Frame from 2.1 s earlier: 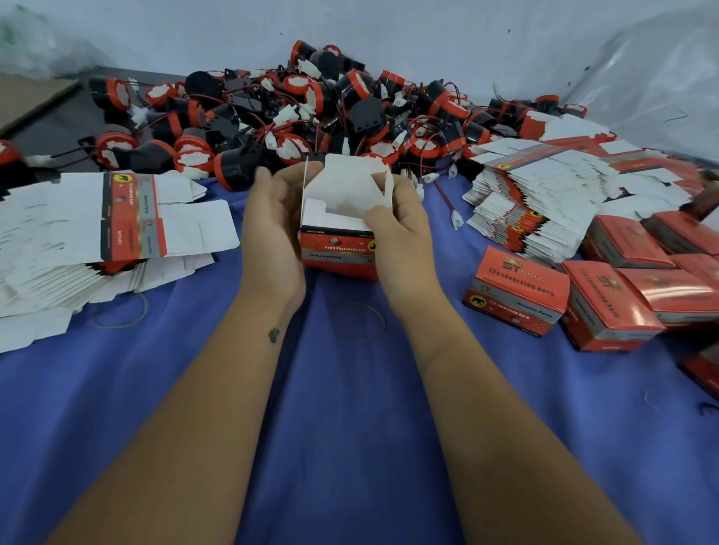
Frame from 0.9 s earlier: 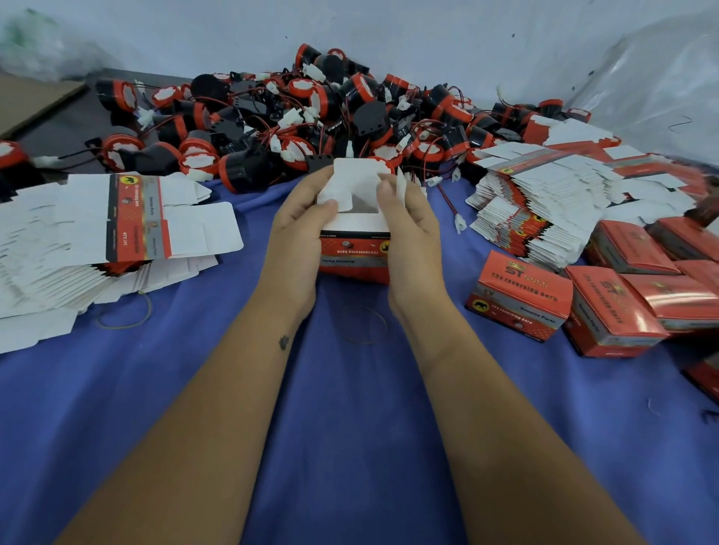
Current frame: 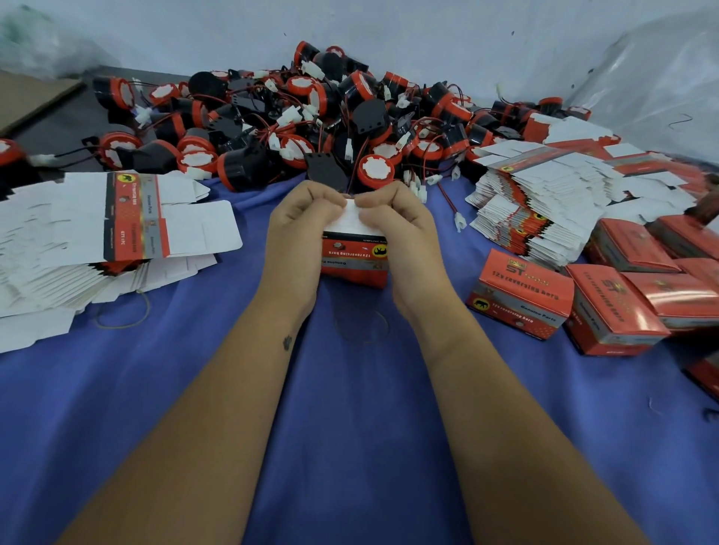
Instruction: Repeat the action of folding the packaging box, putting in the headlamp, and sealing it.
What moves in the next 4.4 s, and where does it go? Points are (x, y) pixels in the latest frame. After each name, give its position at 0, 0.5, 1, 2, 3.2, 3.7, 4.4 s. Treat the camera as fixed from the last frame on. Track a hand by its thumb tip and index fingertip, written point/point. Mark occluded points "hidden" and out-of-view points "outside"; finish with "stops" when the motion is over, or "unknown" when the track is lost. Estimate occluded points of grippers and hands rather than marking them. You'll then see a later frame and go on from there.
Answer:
red cardboard packaging box: (355, 245) (359, 238) (360, 205) (349, 200) (331, 191) (280, 162) (307, 176)
red and black wired headlamp: (375, 171) (375, 171) (375, 171) (375, 171) (375, 171) (371, 161) (397, 175)
left hand: (334, 210)/(342, 207) (341, 226)/(353, 189) (360, 204)/(311, 148) (373, 232)/(329, 169) (346, 226)/(300, 194) (310, 182)/(267, 177) (339, 207)/(297, 194)
right hand: (358, 214)/(361, 211) (375, 201)/(371, 188) (399, 177)/(373, 154) (383, 211)/(402, 146) (374, 239)/(358, 187) (368, 193)/(393, 143) (365, 187)/(395, 171)

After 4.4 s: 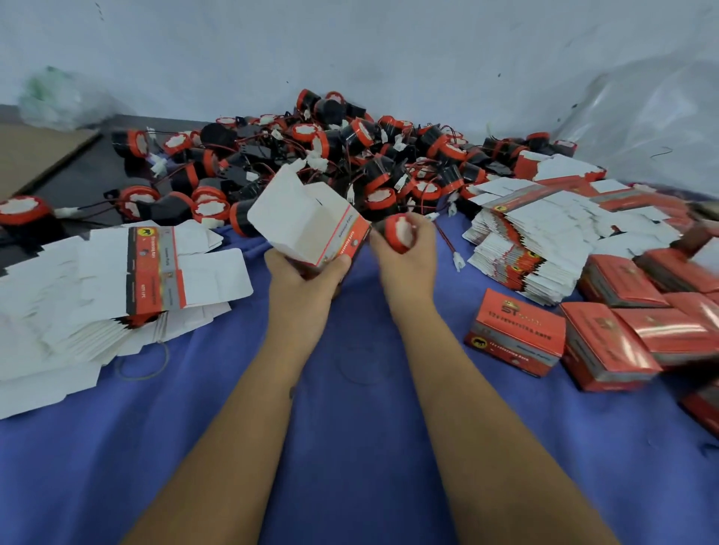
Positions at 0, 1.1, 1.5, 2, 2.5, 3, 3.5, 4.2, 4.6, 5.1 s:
red cardboard packaging box: (315, 227) (351, 259) (354, 273) (359, 278) (359, 294) (361, 283) (359, 285) stops
red and black wired headlamp: (399, 233) (340, 269) (342, 270) (347, 275) (353, 282) (343, 278) (344, 280) (348, 284) hidden hidden
left hand: (345, 255)/(305, 243) (351, 286)/(343, 239) (341, 260)/(337, 237) (327, 261)/(339, 252) (345, 261)/(350, 267) (358, 271)/(355, 252) (346, 270)/(348, 251) (327, 251)/(354, 239) (340, 275)/(352, 251) (338, 279)/(349, 252)
right hand: (368, 233)/(396, 218) (349, 270)/(353, 276) (417, 214)/(421, 209) (419, 203)/(402, 209) (336, 247)/(318, 257) (370, 241)/(364, 228) (376, 271)/(370, 244) (370, 270)/(371, 242) (389, 273)/(377, 258) (404, 282)/(377, 266)

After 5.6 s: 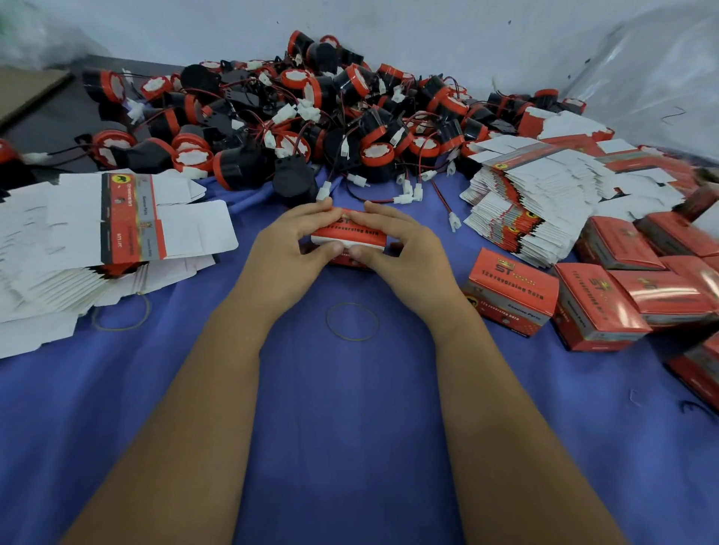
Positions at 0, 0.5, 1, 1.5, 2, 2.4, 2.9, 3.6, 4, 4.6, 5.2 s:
red cardboard packaging box: (349, 238) (351, 237) (352, 235) (347, 231) (430, 269) (454, 280) (450, 274) (429, 277) (528, 192) (679, 243) (690, 261)
red cardboard packaging box: (131, 218) (131, 218) (131, 218) (131, 218) (131, 218) (131, 218) (171, 224) (181, 227) stops
closed red packaging box: (511, 291) (511, 291) (511, 291) (511, 291) (511, 291) (540, 306) (529, 315) (529, 315) (529, 315) (580, 189) (608, 227)
left hand: (337, 242)/(338, 204) (332, 226)/(341, 203) (331, 232)/(342, 203) (333, 245)/(356, 218) (287, 207)/(309, 192) (270, 226)/(276, 216) (305, 245)/(297, 229) (397, 248)/(417, 247) (428, 262)/(432, 233) (597, 215)/(528, 162) (397, 202)/(415, 187)
right hand: (353, 248)/(352, 210) (364, 229)/(365, 207) (377, 229)/(372, 228) (355, 233)/(361, 225) (316, 227)/(333, 192) (344, 237)/(362, 208) (328, 243)/(311, 231) (414, 307)/(408, 221) (505, 171)/(545, 161) (673, 236)/(705, 213) (416, 210)/(404, 203)

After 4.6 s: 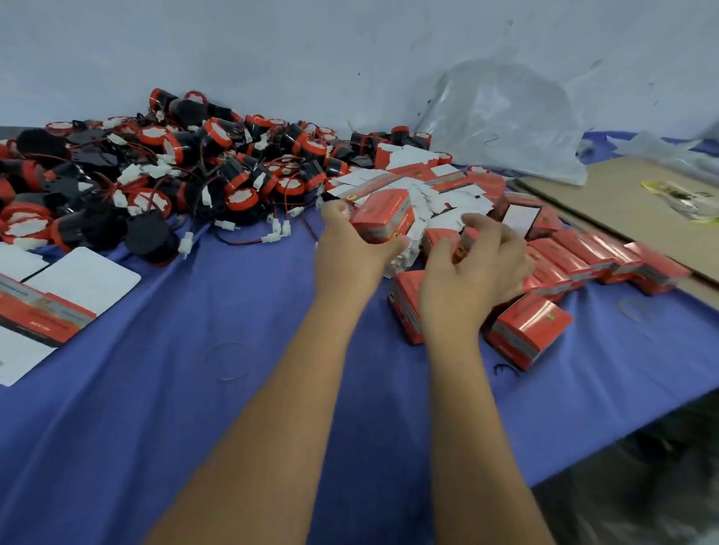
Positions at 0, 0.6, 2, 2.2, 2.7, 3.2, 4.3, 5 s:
red cardboard packaging box: (474, 244) (492, 255) stops
red cardboard packaging box: (28, 309) (28, 309) (137, 278) (173, 254) (206, 257) (209, 277) (214, 283) (205, 269)
closed red packaging box: (382, 216) (426, 239) stops
left hand: (405, 233)/(351, 197) (238, 246)/(254, 231) (63, 248)/(75, 217) (111, 224)/(129, 205) (205, 265)/(178, 223) (167, 260)/(172, 237) (176, 263)/(184, 245) (174, 253)/(164, 219)
right hand: (452, 242)/(470, 222) (255, 251)/(244, 246) (173, 306)/(168, 300) (205, 271)/(209, 279) (263, 219)/(252, 219) (215, 265)/(211, 254) (222, 275)/(207, 248) (232, 239)/(215, 257)

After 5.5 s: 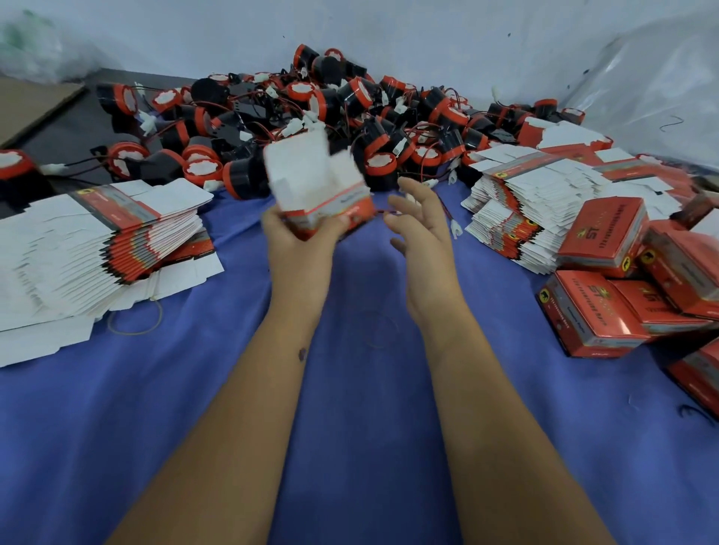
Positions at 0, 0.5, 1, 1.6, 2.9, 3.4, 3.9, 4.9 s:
red cardboard packaging box: (322, 193) (245, 196) (261, 187) (356, 230) (369, 250) stops
red and black wired headlamp: hidden (311, 180) (390, 163) (385, 217) (364, 249) (359, 245) (356, 245) (351, 241)
left hand: (341, 212)/(302, 200) (260, 205)/(240, 208) (279, 197)/(259, 205) (384, 259)/(352, 222) (365, 235)/(360, 201) (387, 241)/(368, 214) (385, 244)/(371, 211) (363, 225)/(364, 212)
right hand: (385, 219)/(391, 184) (299, 203)/(333, 159) (371, 169)/(403, 160) (375, 238)/(396, 177) (435, 207)/(468, 183) (395, 223)/(380, 205) (381, 222)/(378, 195) (389, 234)/(375, 226)

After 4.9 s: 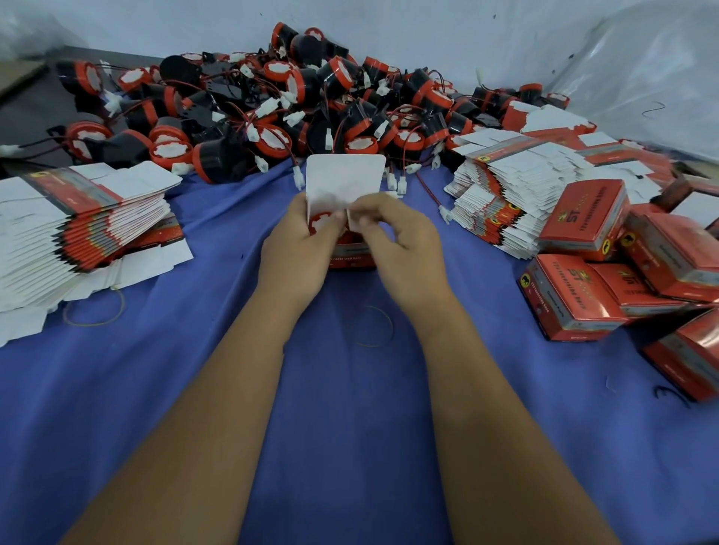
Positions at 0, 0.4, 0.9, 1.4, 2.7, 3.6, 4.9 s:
left hand: (339, 207)/(341, 194) (325, 220)/(335, 192) (316, 223)/(334, 205) (332, 228)/(332, 200) (329, 246)/(338, 206) (331, 232)/(334, 210) (339, 248)/(358, 211)
right hand: (367, 217)/(351, 209) (368, 223)/(394, 174) (358, 239)/(356, 223) (354, 228)/(352, 209) (378, 232)/(372, 227) (377, 239)/(376, 235) (338, 224)/(365, 227)

